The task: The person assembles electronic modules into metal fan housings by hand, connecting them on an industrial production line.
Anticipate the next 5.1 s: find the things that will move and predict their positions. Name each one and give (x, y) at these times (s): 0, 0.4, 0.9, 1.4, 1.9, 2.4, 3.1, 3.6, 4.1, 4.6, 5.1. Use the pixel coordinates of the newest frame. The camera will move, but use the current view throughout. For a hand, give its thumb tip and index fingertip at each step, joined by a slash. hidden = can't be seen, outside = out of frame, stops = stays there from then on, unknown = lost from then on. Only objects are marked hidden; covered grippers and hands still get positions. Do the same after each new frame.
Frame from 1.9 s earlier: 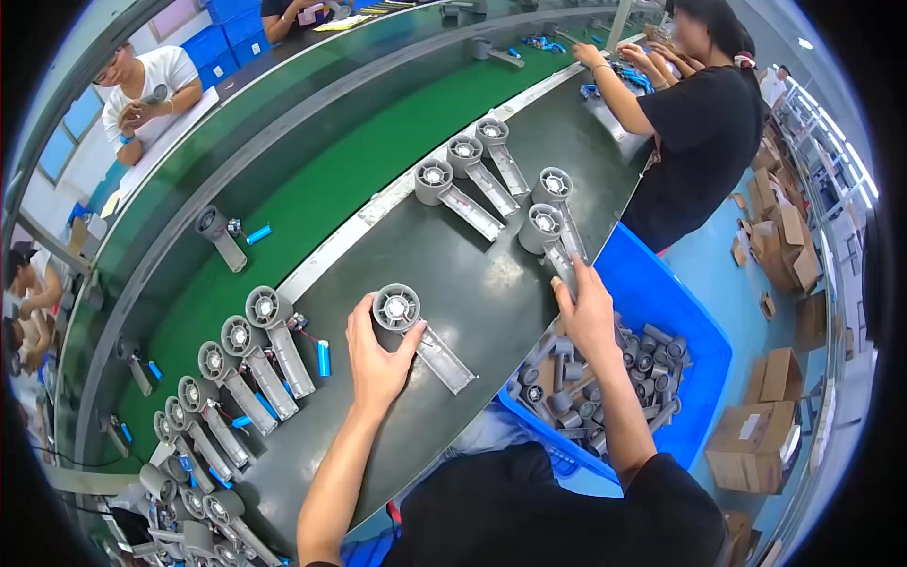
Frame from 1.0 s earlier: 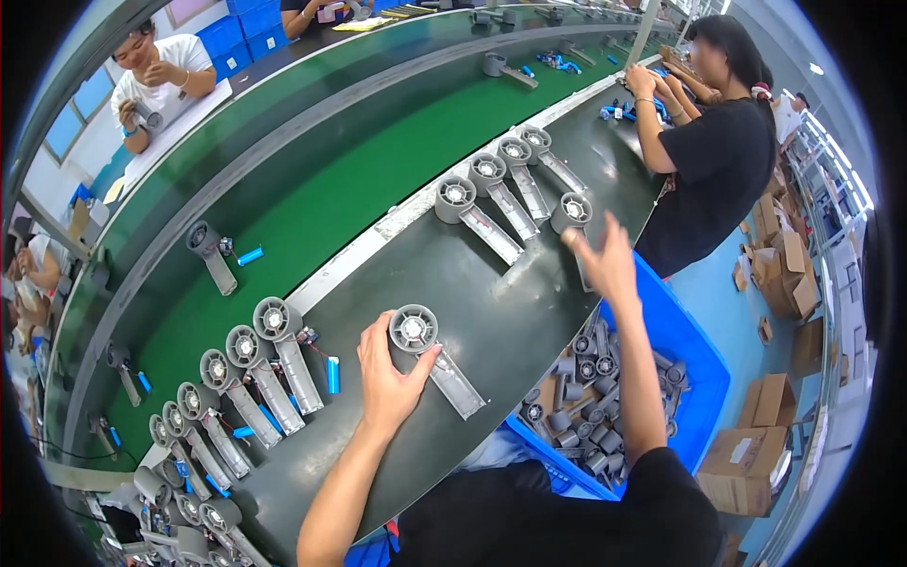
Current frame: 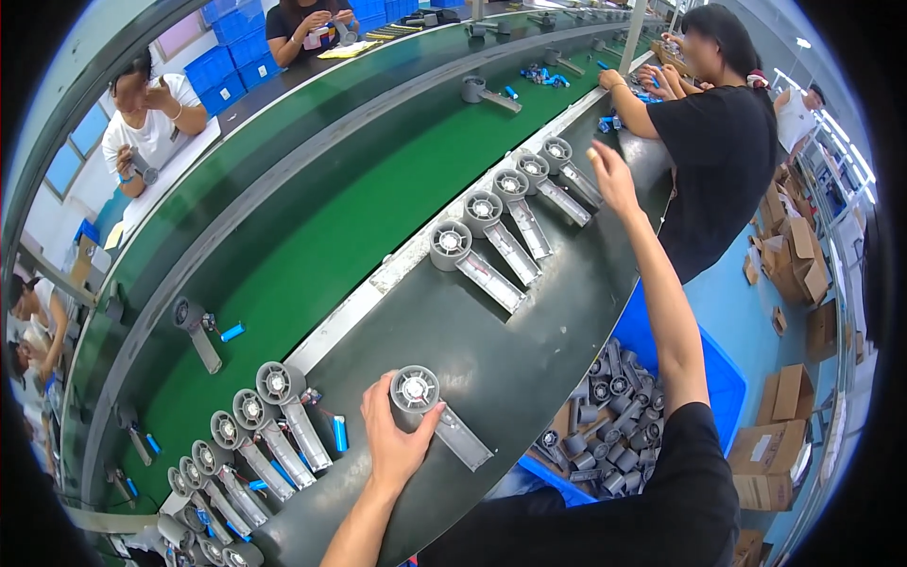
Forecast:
gray fan housing: (437, 414) (437, 423) (449, 429) (451, 416) (408, 418) stops
blue battery with circuit board: (512, 94) (512, 94) (496, 96) (498, 94) (408, 461) (431, 475) (468, 454) (437, 447) (433, 443) (431, 440) (427, 424)
left hand: (439, 409)/(395, 375) (437, 419)/(397, 384) (449, 425)/(406, 385) (451, 413)/(410, 377) (466, 434)/(433, 389) (436, 455)/(440, 449) (432, 443)/(424, 432) (434, 422)/(426, 417) (431, 424)/(428, 417) stops
right hand: (590, 153)/(592, 141) (522, 104)/(525, 107) (502, 97)/(508, 102) (522, 97)/(520, 86) (496, 398)/(466, 395) (463, 432)/(444, 424) (498, 398)/(480, 395) (460, 401)/(446, 393) (451, 419)/(442, 401) (446, 420)/(440, 401) (442, 422)/(438, 404)

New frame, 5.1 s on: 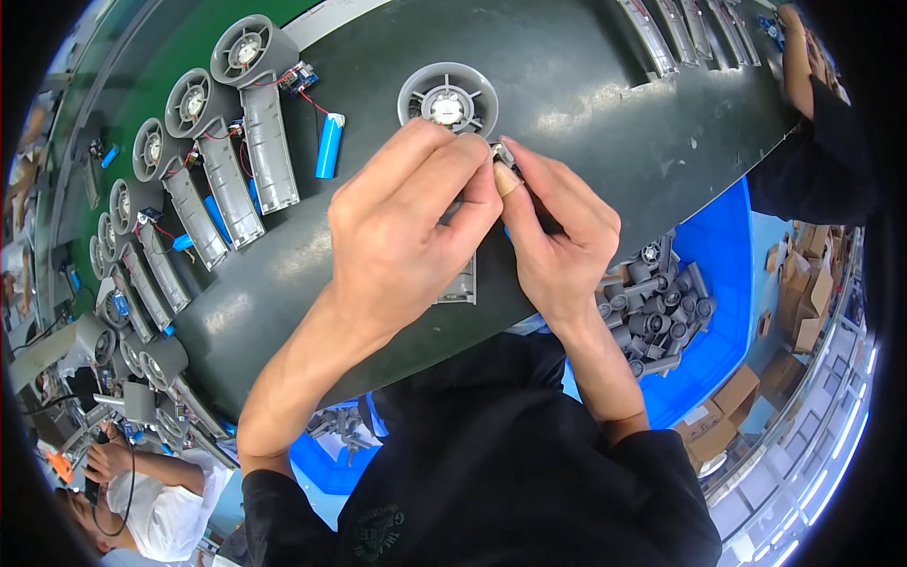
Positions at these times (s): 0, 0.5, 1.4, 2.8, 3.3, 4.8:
gray fan housing: (451, 130) (451, 130) (451, 130) (90, 373) outside hidden
blue battery with circuit board: (505, 159) (500, 156) (496, 166) (504, 224) hidden (43, 186)
right hand: (498, 178)/(507, 143) (494, 174)/(503, 138) (494, 185)/(498, 154) (489, 239)/(518, 160) outside outside

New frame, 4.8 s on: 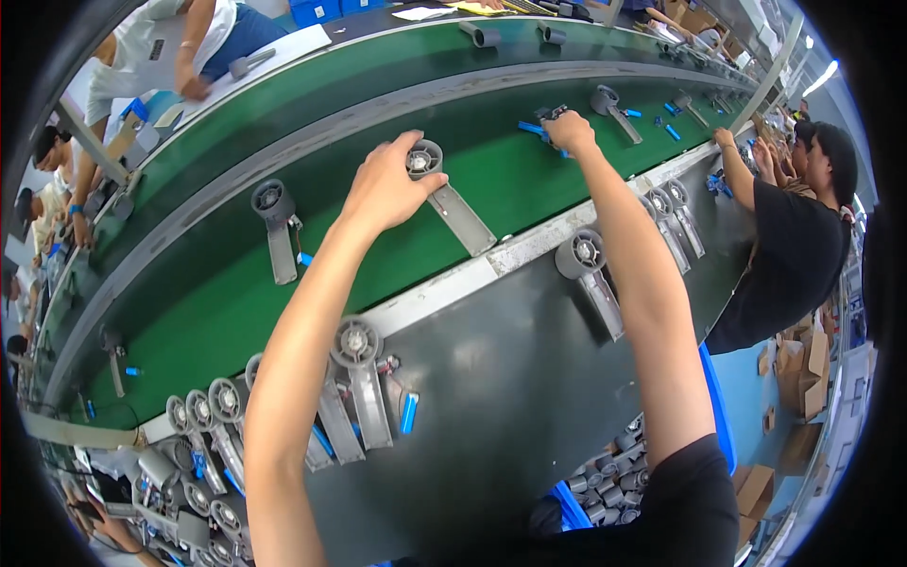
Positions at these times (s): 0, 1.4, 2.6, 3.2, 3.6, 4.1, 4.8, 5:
gray fan housing: (444, 191) (464, 442) stops
bunch of blue batteries with circuit boards: (547, 128) (571, 371) stops
blue battery with circuit board: hidden (539, 251) (551, 462) (541, 461) (557, 465) (543, 458) (504, 445) (505, 447)
left hand: (437, 178)/(414, 133) (422, 242)/(424, 237) (540, 464)/(555, 452) (519, 466)/(535, 432) (530, 469)/(538, 450) (464, 480)/(478, 466) (478, 458)/(484, 450) (480, 458)/(487, 449)
right hand: (547, 123)/(556, 129) (544, 233)/(537, 224) (579, 421)/(533, 412) (561, 474)/(562, 378) (558, 471)/(541, 430) (544, 456)/(529, 450) (495, 456)/(496, 436) (494, 457)/(497, 438)

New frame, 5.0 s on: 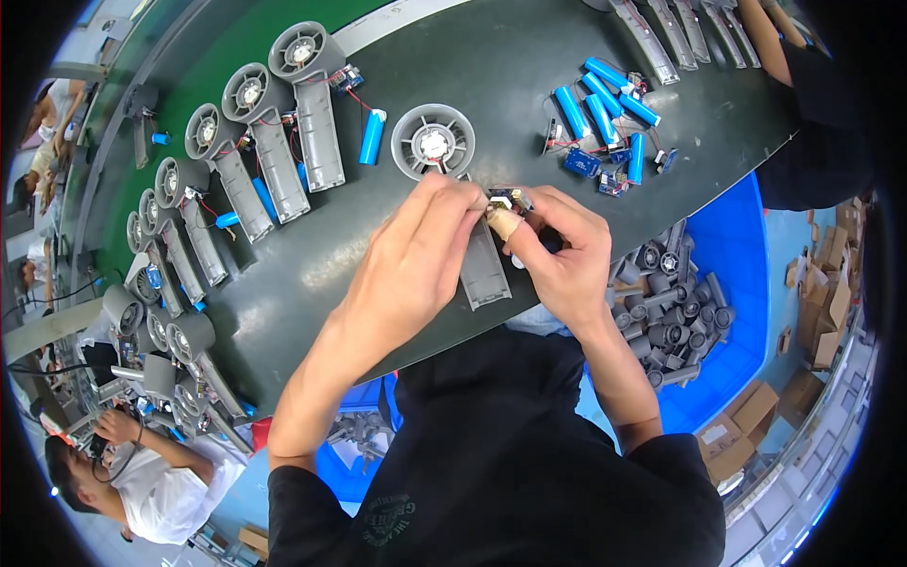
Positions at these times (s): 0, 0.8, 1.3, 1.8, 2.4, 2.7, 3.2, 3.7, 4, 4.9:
blue battery with circuit board: (510, 208) (515, 219) (508, 211) (488, 223) (478, 218) (481, 205) (489, 207) (488, 206) (490, 209) (496, 217)
left hand: (470, 218)/(479, 197) (463, 216)/(475, 198) (466, 218)/(464, 207) (463, 210)/(466, 202) (454, 215)/(462, 204) (455, 217)/(462, 206) (459, 216)/(463, 203) (460, 213)/(464, 201) (461, 215)/(466, 198) (470, 224)/(479, 206)
right hand: (494, 222)/(499, 194) (501, 223)/(505, 192) (506, 214)/(499, 191) (494, 227)/(487, 198) (483, 224)/(475, 181) (485, 221)/(478, 176) (485, 225)/(482, 179) (485, 224)/(480, 181) (479, 227)/(482, 186) (485, 233)/(490, 194)

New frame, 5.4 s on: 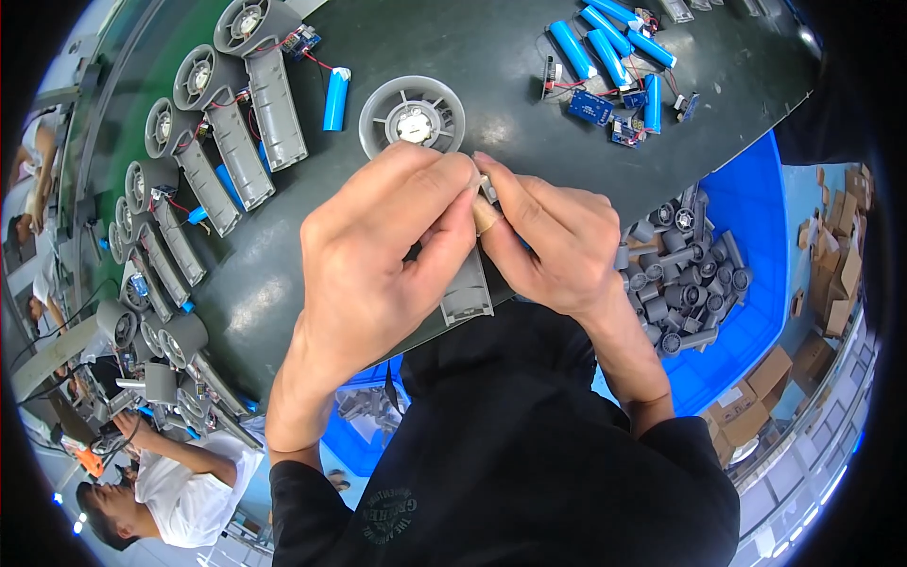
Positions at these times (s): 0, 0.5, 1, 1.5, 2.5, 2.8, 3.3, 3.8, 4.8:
gray fan housing: (424, 152) (424, 152) (453, 177) outside hidden hidden hidden hidden hidden
gray fan housing: hidden hidden outside outside outside outside outside (439, 151) (416, 154)
blue battery with circuit board: (488, 190) (491, 197) (496, 157) outside hidden hidden hidden hidden hidden
blue battery with circuit board: hidden hidden outside outside hidden (498, 149) (498, 149) (498, 149) (489, 146)
blue battery with circuit board: hidden hidden outside outside outside (612, 8) stops
left hand: (455, 199)/(464, 171) (460, 203)/(469, 178) (439, 180)/(394, 72) outside outside outside unknown
right hand: (487, 204)/(479, 157) (491, 208)/(483, 161) (510, 171)/(497, 135) outside outside outside (547, 22)/(543, 6) (572, 121)/(566, 96) (488, 120)/(479, 88)

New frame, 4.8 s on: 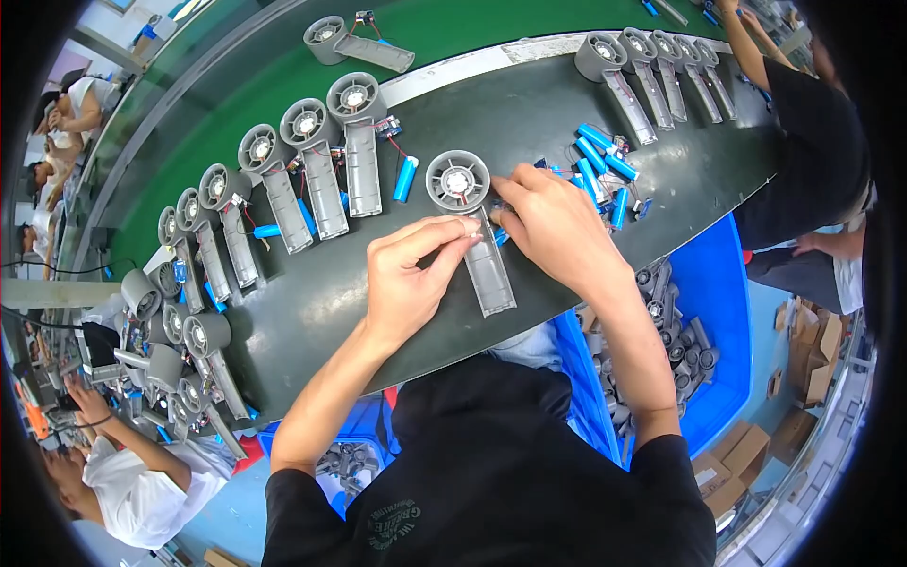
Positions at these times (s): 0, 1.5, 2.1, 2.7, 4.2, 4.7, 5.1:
blue battery with circuit board: (500, 232) (506, 247) (511, 235) (523, 215) (502, 239) stops
left hand: (465, 238)/(468, 215) (470, 235)/(472, 222) (470, 234)/(470, 223) (479, 234)/(475, 225) (481, 247)/(485, 239) (486, 247)/(488, 240) (488, 252)/(491, 243)
right hand: (502, 213)/(499, 191) (520, 204)/(515, 195) (544, 227)/(534, 206) (538, 235)/(537, 205) (502, 253)/(506, 227) (504, 253)/(519, 224) (496, 259)/(510, 227)

